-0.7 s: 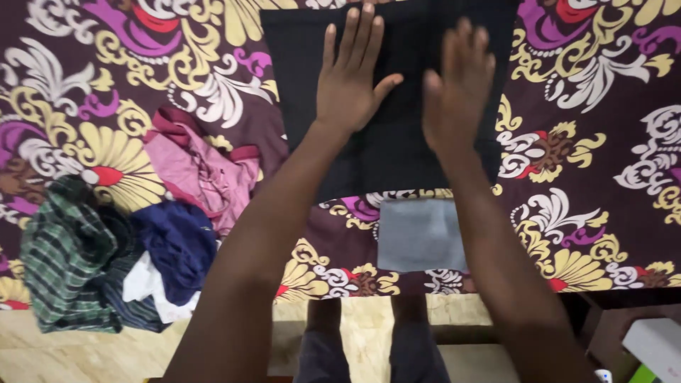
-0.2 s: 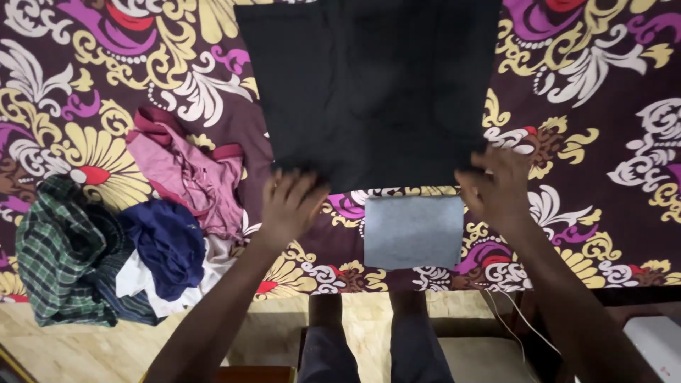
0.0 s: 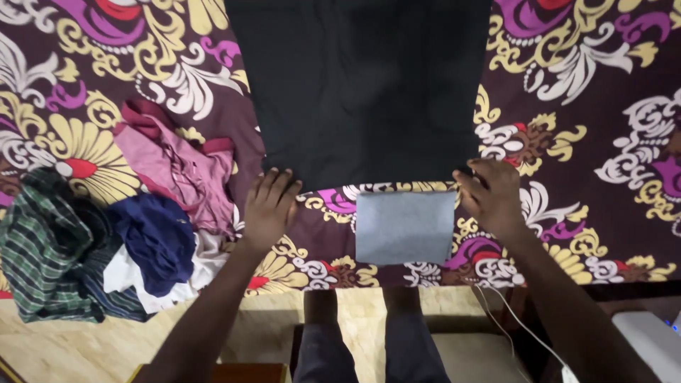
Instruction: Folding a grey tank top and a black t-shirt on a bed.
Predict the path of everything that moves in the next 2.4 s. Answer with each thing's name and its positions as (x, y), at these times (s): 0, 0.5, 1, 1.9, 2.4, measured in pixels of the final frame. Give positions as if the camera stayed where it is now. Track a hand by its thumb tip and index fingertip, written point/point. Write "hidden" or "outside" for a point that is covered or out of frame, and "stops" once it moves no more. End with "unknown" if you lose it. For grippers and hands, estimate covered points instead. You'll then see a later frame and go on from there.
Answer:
black t-shirt: (363, 87) (376, 81) (369, 35) (378, 37) (387, 7)
left hand: (298, 202)/(301, 185) (285, 175)/(289, 160) (236, 11)/(236, 5) (269, 27)/(239, 19) (238, 108)/(229, 58)
right hand: (462, 189)/(457, 176) (481, 158)/(481, 150) outside (483, 7)/outside (534, 83)/(552, 71)

